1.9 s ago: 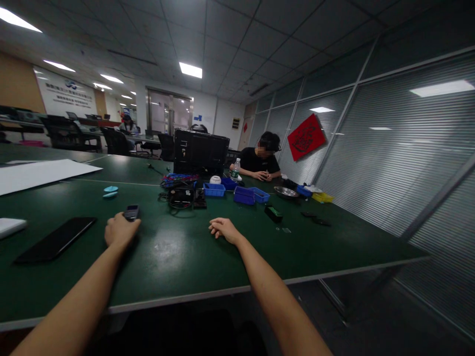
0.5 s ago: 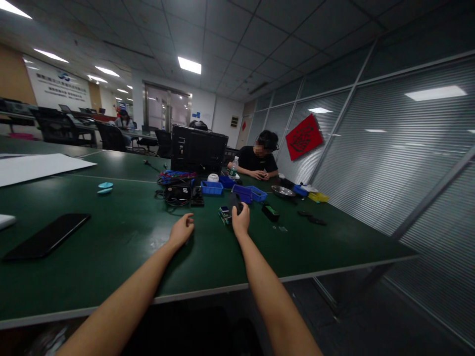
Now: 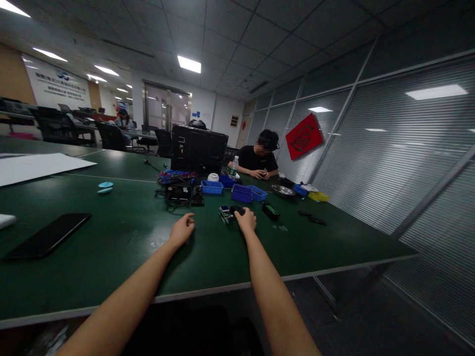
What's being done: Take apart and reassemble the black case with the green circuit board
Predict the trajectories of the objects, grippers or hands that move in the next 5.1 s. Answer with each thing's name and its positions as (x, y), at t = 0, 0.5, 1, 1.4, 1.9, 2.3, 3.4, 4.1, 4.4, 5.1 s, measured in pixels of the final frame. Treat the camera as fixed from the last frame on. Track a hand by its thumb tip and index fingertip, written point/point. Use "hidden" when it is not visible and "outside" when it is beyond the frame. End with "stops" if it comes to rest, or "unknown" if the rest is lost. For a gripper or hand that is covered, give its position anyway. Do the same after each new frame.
black plastic case: (237, 212) (237, 200) (211, 225) stops
green circuit board: (226, 215) (226, 215) (226, 215) (226, 212) (226, 211) (229, 214) (229, 215) (225, 207) (211, 213) (208, 220)
left hand: (192, 225)/(194, 215) (194, 224)/(194, 214) (200, 229)/(201, 210) (201, 231)/(202, 211) (202, 231)/(205, 214) (202, 229)/(204, 219) (200, 230)/(200, 213) (202, 231)/(200, 211) stops
right hand: (237, 213)/(244, 209) (243, 204)/(238, 205) (224, 211)/(222, 214) (225, 219)/(229, 211) (226, 218)/(231, 211) (234, 210)/(236, 212) (230, 218)/(235, 213) (230, 209)/(231, 205) (218, 217)/(219, 209) (215, 223)/(215, 214)

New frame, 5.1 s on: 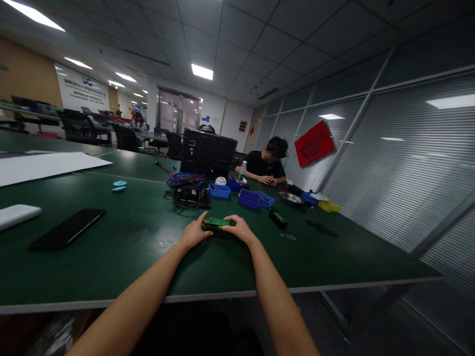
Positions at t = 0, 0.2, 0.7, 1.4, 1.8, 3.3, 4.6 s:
black plastic case: (217, 230) (217, 230) (236, 220) (230, 219) (230, 217) (206, 221) (117, 207)
green circuit board: (217, 223) (218, 225) (238, 218) hidden hidden hidden hidden
left hand: (210, 234)/(207, 212) (209, 232)/(206, 211) (206, 230)/(204, 214) (207, 229)/(205, 215) (207, 229)/(205, 215) (212, 225)/(207, 212) (131, 211)/(124, 205)
right hand: (223, 227)/(224, 218) (227, 221)/(227, 216) (238, 218)/(242, 219) (233, 224)/(237, 217) (225, 222)/(233, 216) (214, 225)/(209, 225) (221, 227)/(217, 227)

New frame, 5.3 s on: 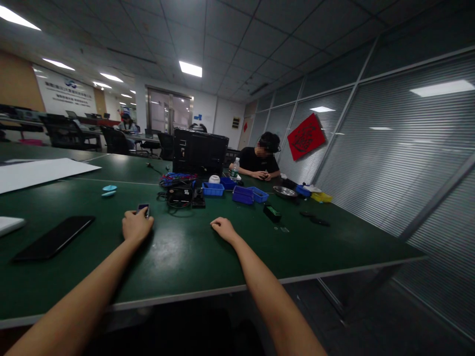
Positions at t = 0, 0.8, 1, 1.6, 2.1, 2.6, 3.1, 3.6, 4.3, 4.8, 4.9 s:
black plastic case: (142, 212) (199, 217) (201, 219) (210, 215) (236, 211) (239, 201) (221, 215) (216, 224) (215, 226) stops
left hand: (152, 216)/(146, 209) (204, 228)/(199, 214) (202, 229)/(197, 212) (198, 231)/(197, 215) (198, 231)/(199, 216) (199, 231)/(201, 217) (200, 231)/(203, 219) (200, 231)/(203, 219) (202, 226)/(202, 216) (207, 233)/(207, 218) (207, 233)/(207, 218)
right hand: (213, 225)/(210, 226) (214, 226)/(210, 226) (215, 219)/(212, 218) (208, 221)/(212, 212) (235, 215)/(239, 209) (239, 207)/(245, 200) (221, 220)/(227, 215) (217, 219)/(221, 212) (215, 226)/(214, 220) (236, 219)/(242, 211) (235, 217)/(240, 211)

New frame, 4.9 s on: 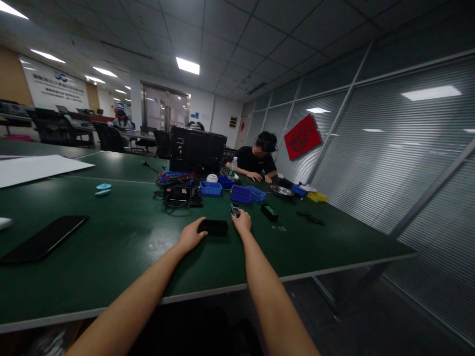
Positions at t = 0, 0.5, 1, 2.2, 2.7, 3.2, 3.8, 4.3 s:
black plastic case: (213, 227) (213, 227) (213, 227) (211, 227) (212, 226) (211, 227) (237, 215) (230, 214)
green circuit board: (235, 212) (233, 212) (228, 215) (212, 216) (212, 218) (211, 222) (238, 211) hidden
right hand: (234, 216)/(238, 211) (232, 216)/(238, 211) (233, 210)/(237, 210) (219, 220)/(219, 213) (218, 223)/(218, 215) (217, 230)/(215, 219) (242, 213)/(244, 214) (231, 221)/(235, 211)

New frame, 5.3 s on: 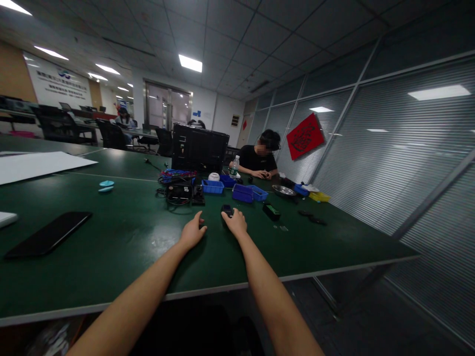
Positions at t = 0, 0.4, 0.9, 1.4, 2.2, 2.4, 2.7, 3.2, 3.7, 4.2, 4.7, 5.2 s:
black plastic case: (228, 212) (227, 212) (206, 216) (203, 214) (177, 211) (163, 210) (123, 208) (109, 208) (165, 210) (202, 214) (210, 220) (224, 212)
left hand: (205, 227)/(201, 212) (205, 227)/(202, 212) (208, 221)/(204, 210) (206, 227)/(209, 215) (183, 223)/(185, 213) (168, 222)/(170, 212) (136, 217)/(133, 210) (124, 217)/(120, 209) (169, 224)/(172, 213) (205, 230)/(210, 218) (189, 219)/(190, 220) (191, 221)/(191, 226)
right hand: (223, 213)/(233, 209) (223, 218)/(231, 216) (210, 220)/(210, 215) (214, 222)/(209, 220) (216, 223)/(210, 221) (215, 223)/(210, 221) (215, 223)/(210, 221) (215, 223)/(210, 221) (215, 223)/(210, 221) (215, 224)/(210, 222) (210, 216)/(217, 205) (219, 220)/(222, 206)

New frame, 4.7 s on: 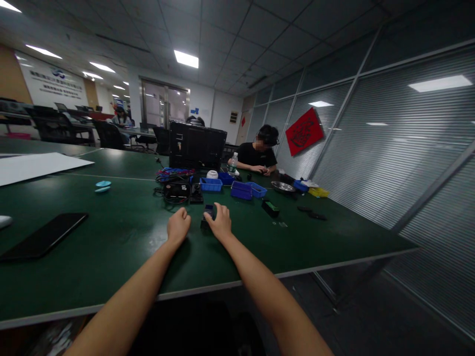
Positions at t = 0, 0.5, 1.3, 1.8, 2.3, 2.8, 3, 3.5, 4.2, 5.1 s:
black plastic case: (208, 218) (222, 209) (232, 197) (207, 222) stops
left hand: (186, 217)/(187, 219) (188, 219)/(189, 225) (191, 219)/(191, 225) (190, 219)/(191, 225) (191, 214)/(189, 222) (206, 222)/(204, 212) (206, 226)/(203, 213) (206, 226)/(204, 213) (206, 226)/(204, 213) (202, 228)/(197, 208)
right hand: (208, 214)/(215, 203) (217, 217)/(220, 203) (230, 203)/(238, 198) (217, 209)/(214, 219) (211, 215)/(212, 216) (224, 214)/(230, 205) (226, 212)/(228, 208) (228, 212)/(234, 207) (230, 211)/(235, 209) (225, 207)/(225, 202)

